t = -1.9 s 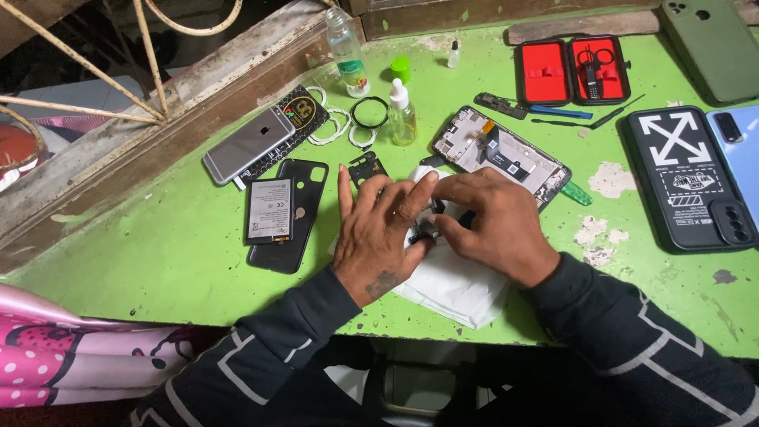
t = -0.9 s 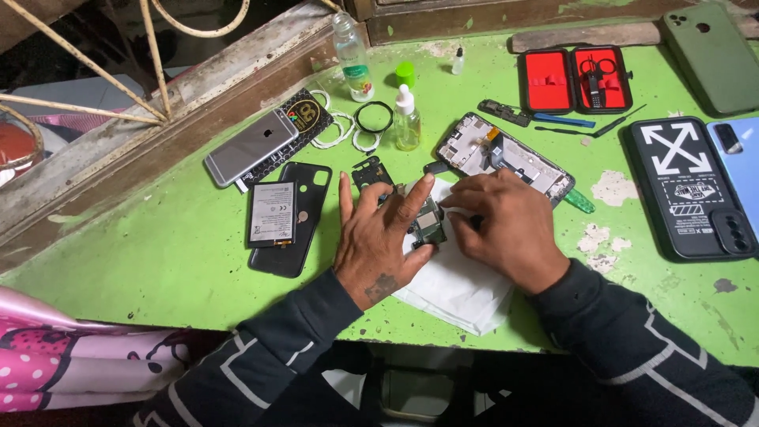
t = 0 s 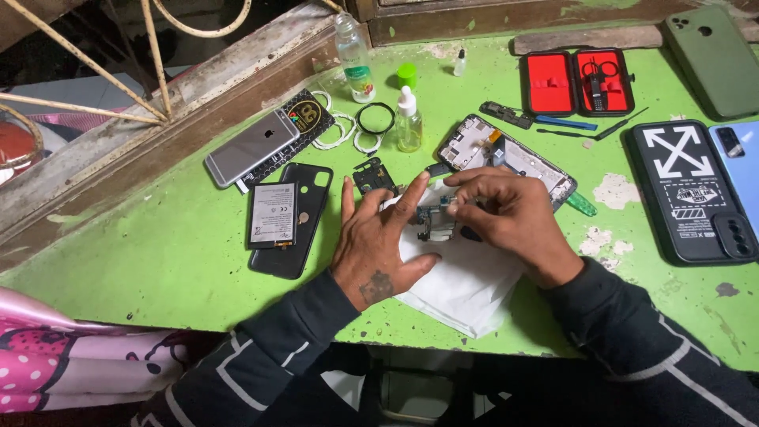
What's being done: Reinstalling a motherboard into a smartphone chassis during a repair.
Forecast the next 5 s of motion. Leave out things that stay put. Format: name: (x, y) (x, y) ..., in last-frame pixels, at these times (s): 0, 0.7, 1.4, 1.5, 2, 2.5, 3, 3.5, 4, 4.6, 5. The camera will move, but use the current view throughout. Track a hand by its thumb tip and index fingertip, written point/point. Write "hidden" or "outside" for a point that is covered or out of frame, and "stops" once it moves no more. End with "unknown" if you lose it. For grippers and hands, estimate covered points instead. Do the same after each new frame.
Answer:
blue phone motherboard: (436, 221) (449, 223) (428, 250) (430, 248) (445, 250) stops
left hand: (435, 256)/(425, 172) (418, 286)/(406, 246) (418, 303)/(402, 261) (415, 305)/(401, 263) (413, 311)/(404, 267) (396, 298)/(380, 271) (386, 244)/(384, 225) (380, 235)/(392, 225) (384, 235)/(388, 236) (376, 224)/(379, 220) (378, 221)/(382, 220)
right hand: (453, 213)/(451, 205) (461, 223)/(467, 220) (442, 258)/(432, 269) (443, 259)/(436, 269) (475, 254)/(453, 248) (491, 266)/(482, 257) (482, 268)/(483, 256) (492, 268)/(487, 255) (492, 267)/(486, 254) (494, 266)/(493, 256) (499, 265)/(501, 255)

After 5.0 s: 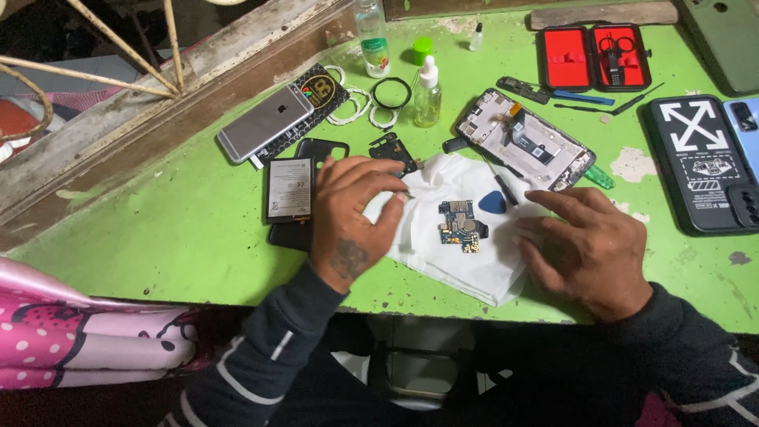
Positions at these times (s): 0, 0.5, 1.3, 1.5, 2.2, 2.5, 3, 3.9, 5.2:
tiny camera module: (406, 196) (436, 220) (449, 217) (451, 218) (447, 217) (440, 205) (437, 204) (439, 204) (442, 208)
left hand: (398, 194)/(402, 192) (428, 222)/(430, 221) (444, 224)/(447, 217) (445, 227)/(448, 222) (443, 224)/(446, 219) (434, 211)/(439, 207) stops
right hand: (517, 238)/(518, 228) (532, 226)/(534, 221) (530, 240)/(526, 236) (532, 235)/(528, 233) (532, 235)/(528, 233) (530, 235)/(526, 234) stops

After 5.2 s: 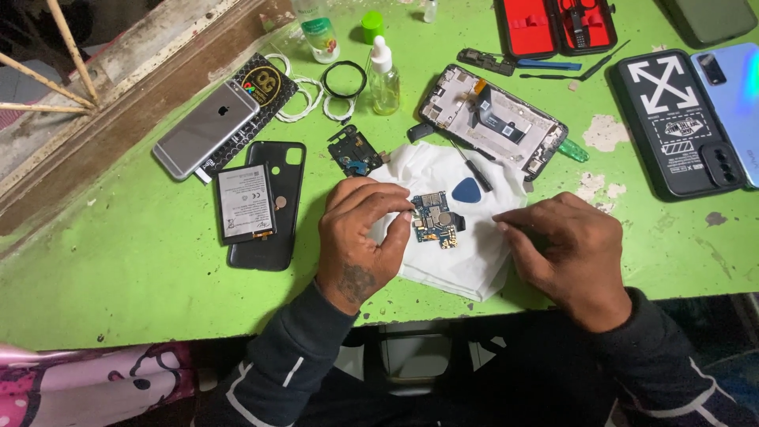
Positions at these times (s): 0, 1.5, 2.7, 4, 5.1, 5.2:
tiny camera module: (412, 211) (409, 209) (413, 215) (398, 200) (403, 189) (403, 188)
left hand: (403, 213)/(410, 208) (398, 209)/(405, 203) (405, 215)/(412, 210) (386, 201)/(396, 198) (398, 187)/(401, 191) (397, 187)/(400, 192)
right hand: (504, 226)/(502, 221) (502, 227)/(500, 219) (504, 226)/(501, 218) (409, 199)/(398, 187) (404, 184)/(397, 181) (406, 182)/(401, 181)

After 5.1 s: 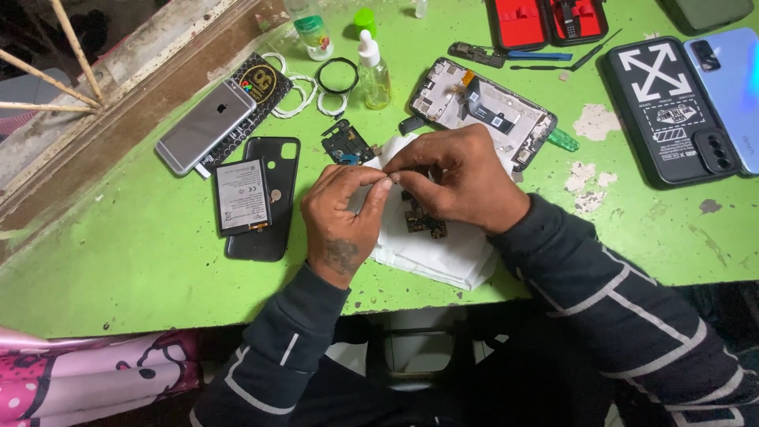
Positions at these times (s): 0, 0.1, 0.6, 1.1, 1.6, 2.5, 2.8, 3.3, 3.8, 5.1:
tiny camera module: (390, 177) (390, 176) (503, 71) (463, 108) (447, 131) (430, 155) (429, 154) (432, 145) (424, 164) (414, 178)
left hand: (385, 175)/(389, 180) (385, 176)/(388, 181) (371, 179)/(373, 176) (400, 198)/(405, 187) (420, 243)/(424, 171) (423, 236)/(424, 169) (423, 234)/(427, 170) (417, 228)/(414, 163) (418, 224)/(411, 159) (424, 222)/(399, 157)
right hand: (391, 172)/(383, 169) (392, 170)/(388, 170) (507, 74)/(505, 76) (469, 106)/(469, 108) (449, 129)/(447, 128) (432, 152)/(429, 154) (431, 152)/(428, 155) (436, 144)/(432, 144) (425, 163)/(417, 161) (416, 174)/(413, 177)

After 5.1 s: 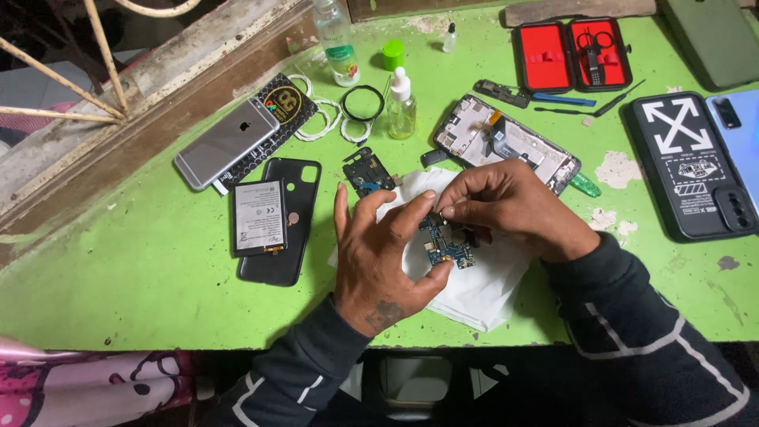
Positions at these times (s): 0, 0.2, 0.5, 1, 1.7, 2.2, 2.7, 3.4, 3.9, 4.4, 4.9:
blue phone motherboard: (447, 241) (446, 238) (448, 232) (445, 213) (445, 214) (442, 218) (437, 226) (432, 224) (428, 225) (430, 228) (437, 223)
tiny camera module: (439, 215) (440, 213) (443, 207) (446, 184) (446, 184) (444, 189) (442, 195) (445, 184) (436, 200) (434, 199) (444, 192)
left hand: (445, 259)/(430, 197) (449, 261)/(423, 195) (445, 259)/(412, 186) (411, 238)/(401, 171) (401, 230)/(424, 188) (408, 229)/(419, 187) (412, 236)/(437, 225) (418, 224)/(425, 212) (411, 226)/(392, 170) (405, 231)/(398, 174) (403, 232)/(420, 184)
right hand: (441, 212)/(437, 214) (443, 211)/(441, 212) (449, 205)/(445, 206) (452, 181)/(452, 181) (452, 182)/(450, 180) (449, 188)/(447, 187) (447, 193)/(442, 192) (456, 179)/(451, 177) (441, 199)/(436, 197) (439, 197)/(432, 198) (448, 191)/(443, 191)

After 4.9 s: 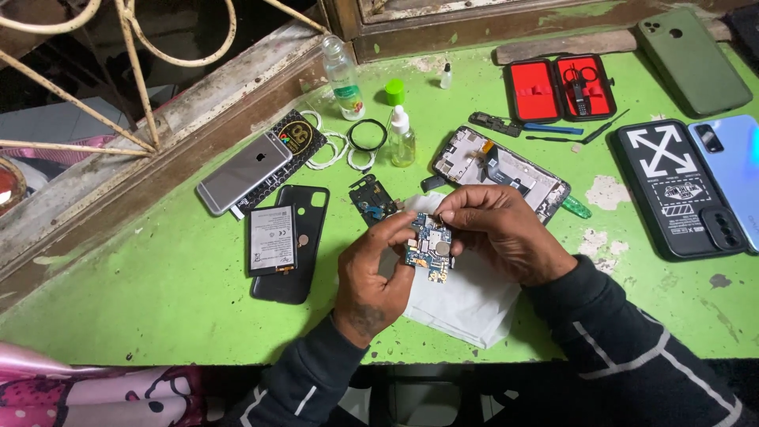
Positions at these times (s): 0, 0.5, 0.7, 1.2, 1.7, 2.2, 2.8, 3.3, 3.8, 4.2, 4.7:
blue phone motherboard: (431, 246) (427, 247) (428, 249) (420, 247) (415, 244) (422, 252) (425, 256) (423, 258) (434, 261) stops
tiny camera module: (438, 217) (435, 219) (434, 221) (434, 224) (434, 211) (442, 202) (445, 210) (438, 214) stops
left hand: (400, 254)/(414, 210) (408, 253)/(425, 230) (411, 252)/(428, 243) (410, 245)/(413, 240) (400, 246)/(385, 208) (413, 256)/(403, 214) (418, 259)/(424, 230) (424, 257)/(421, 235) (425, 234)/(415, 209) (439, 225)/(438, 206) (424, 216)/(431, 216)
right hand: (441, 215)/(437, 216) (437, 217)/(431, 216) (437, 219)/(431, 217) (436, 217)/(433, 217) (444, 208)/(441, 208) (446, 198)/(445, 199) (448, 207)/(446, 206) (443, 215)/(441, 212) (437, 212)/(434, 211) (437, 216)/(433, 219) (440, 212)/(431, 218)

